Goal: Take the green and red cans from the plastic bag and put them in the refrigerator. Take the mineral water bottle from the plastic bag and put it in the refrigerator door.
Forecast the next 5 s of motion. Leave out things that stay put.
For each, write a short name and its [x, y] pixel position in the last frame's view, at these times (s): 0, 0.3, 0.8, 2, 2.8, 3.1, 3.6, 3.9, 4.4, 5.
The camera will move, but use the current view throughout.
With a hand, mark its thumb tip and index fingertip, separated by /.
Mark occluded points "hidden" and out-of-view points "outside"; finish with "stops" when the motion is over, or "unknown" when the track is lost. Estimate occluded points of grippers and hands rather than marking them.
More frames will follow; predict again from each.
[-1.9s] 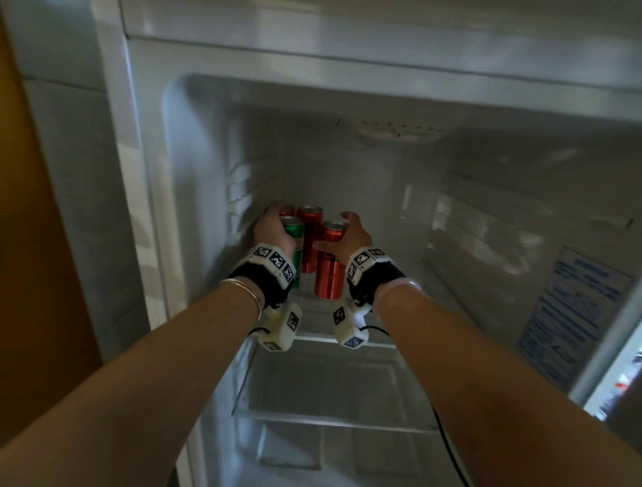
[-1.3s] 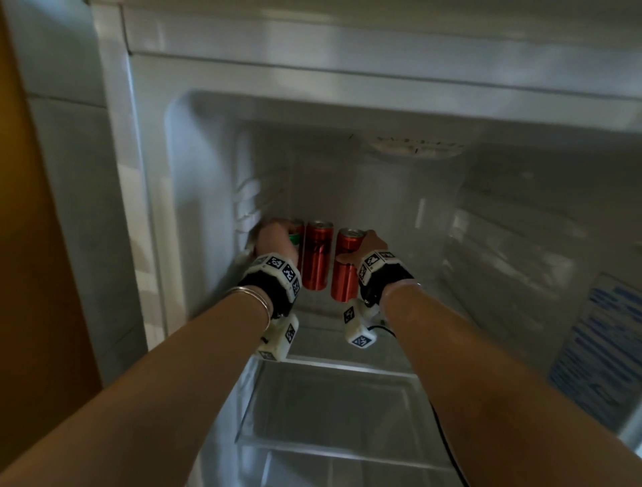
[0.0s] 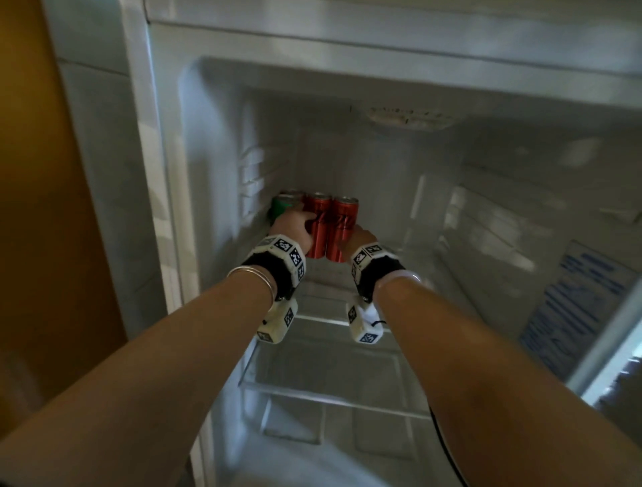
left hand: [317, 227]/[321, 221] [310, 251]/[318, 242] [278, 381]/[290, 354] outside unknown
right hand: [338, 238]/[342, 245] [333, 252]/[338, 264] [323, 392]/[347, 377] outside unknown

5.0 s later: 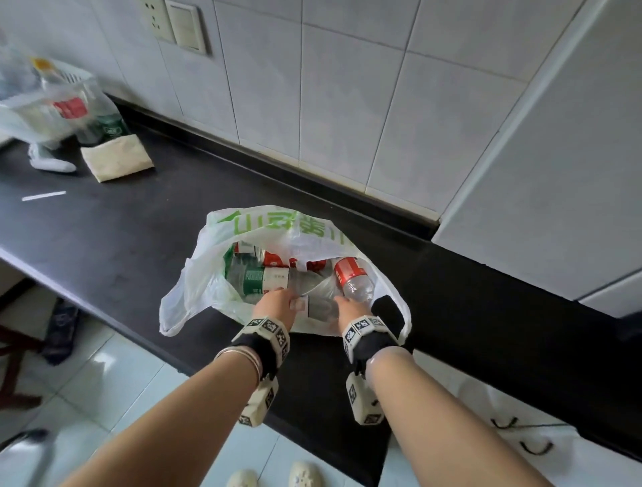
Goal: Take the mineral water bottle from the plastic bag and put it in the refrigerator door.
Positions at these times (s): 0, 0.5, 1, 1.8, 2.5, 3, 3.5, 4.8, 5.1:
red-capped water bottle: [306, 306] [294, 298] [268, 275] [255, 272] [259, 272] [265, 273] [257, 273] stops
green-capped water bottle: [281, 280] [281, 280] [281, 280] [281, 280] [281, 280] [281, 280] [293, 288] [285, 279] [283, 279]
left hand: [293, 304]/[298, 299] [321, 320]/[314, 280] [276, 296]/[261, 248] [270, 288]/[249, 246] [273, 287]/[252, 246] [276, 290]/[257, 248] [272, 291]/[252, 249] [264, 290]/[245, 249] [264, 291]/[250, 261]
right hand: [338, 313]/[335, 302] [325, 305]/[327, 285] [323, 275]/[320, 264] [320, 288]/[323, 280] [331, 288]/[328, 291] [322, 293]/[340, 287] [321, 298]/[328, 288] [277, 291]/[307, 257] [276, 290]/[303, 261]

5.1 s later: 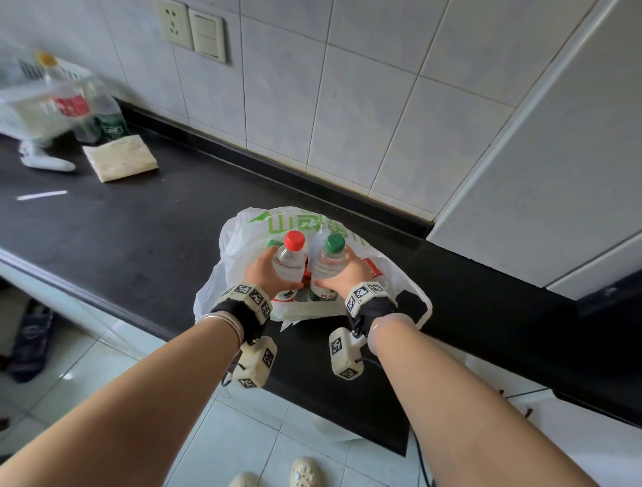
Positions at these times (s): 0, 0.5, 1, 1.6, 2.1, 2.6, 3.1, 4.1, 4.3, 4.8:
red-capped water bottle: [289, 267] [288, 252] [260, 325] outside hidden hidden hidden hidden hidden hidden
green-capped water bottle: [328, 268] [344, 256] [334, 323] outside hidden hidden hidden hidden hidden hidden
left hand: [303, 282]/[285, 256] [306, 263]/[281, 225] [294, 337]/[251, 304] outside unknown
right hand: [314, 280]/[333, 254] [319, 246]/[342, 222] [296, 317]/[318, 256] outside unknown

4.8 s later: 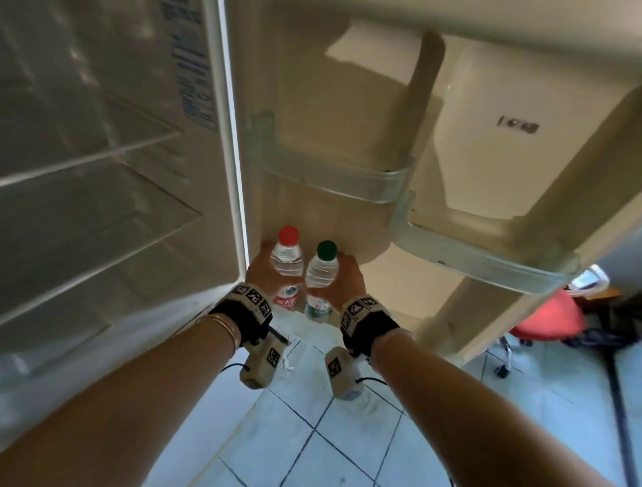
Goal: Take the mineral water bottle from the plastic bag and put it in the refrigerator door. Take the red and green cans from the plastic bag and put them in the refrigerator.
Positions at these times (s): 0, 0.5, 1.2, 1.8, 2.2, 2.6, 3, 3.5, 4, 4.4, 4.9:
left hand: [307, 281]/[291, 258] [303, 262]/[288, 239] [302, 266]/[290, 240] [324, 314]/[320, 284] [404, 395]/[395, 362] [543, 461]/[533, 427] outside outside outside outside outside
right hand: [302, 292]/[324, 264] [302, 288]/[329, 255] [309, 290]/[335, 252] [346, 315]/[359, 292] [426, 397]/[428, 376] [579, 475]/[566, 461] outside outside outside outside outside

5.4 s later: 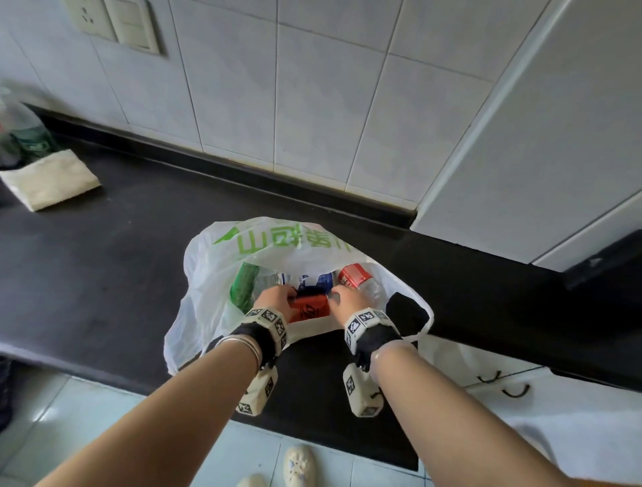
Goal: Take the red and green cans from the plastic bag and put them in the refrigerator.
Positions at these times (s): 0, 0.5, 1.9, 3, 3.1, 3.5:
red cola can: [309, 307] [312, 309] [199, 259] [212, 285] [218, 290] [249, 309]
green soda can: [244, 285] [244, 285] [240, 272] [262, 294] [266, 298] [303, 307]
left hand: [295, 307]/[294, 292] [300, 309]/[296, 296] [217, 269]/[190, 239] [231, 297]/[213, 254] [235, 301]/[219, 259] [267, 320]/[251, 269]
right hand: [330, 296]/[331, 293] [329, 298]/[331, 295] [226, 280]/[258, 266] [250, 301]/[276, 261] [255, 305]/[279, 267] [294, 311]/[322, 268]

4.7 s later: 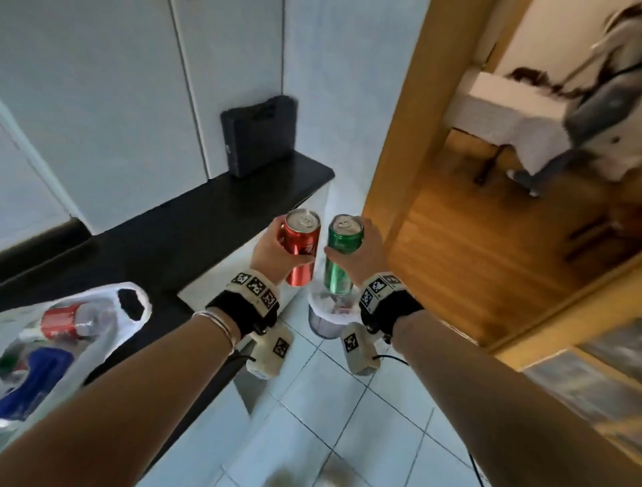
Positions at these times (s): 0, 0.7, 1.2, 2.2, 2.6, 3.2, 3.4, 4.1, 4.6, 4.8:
red cola can: [301, 247] [568, 291] outside outside hidden hidden hidden hidden hidden hidden
green soda can: [342, 254] [624, 324] outside outside hidden hidden hidden hidden hidden hidden
left hand: [314, 261]/[296, 221] [588, 311]/[573, 262] outside outside unknown
right hand: [324, 249]/[348, 223] [608, 304]/outside outside unknown

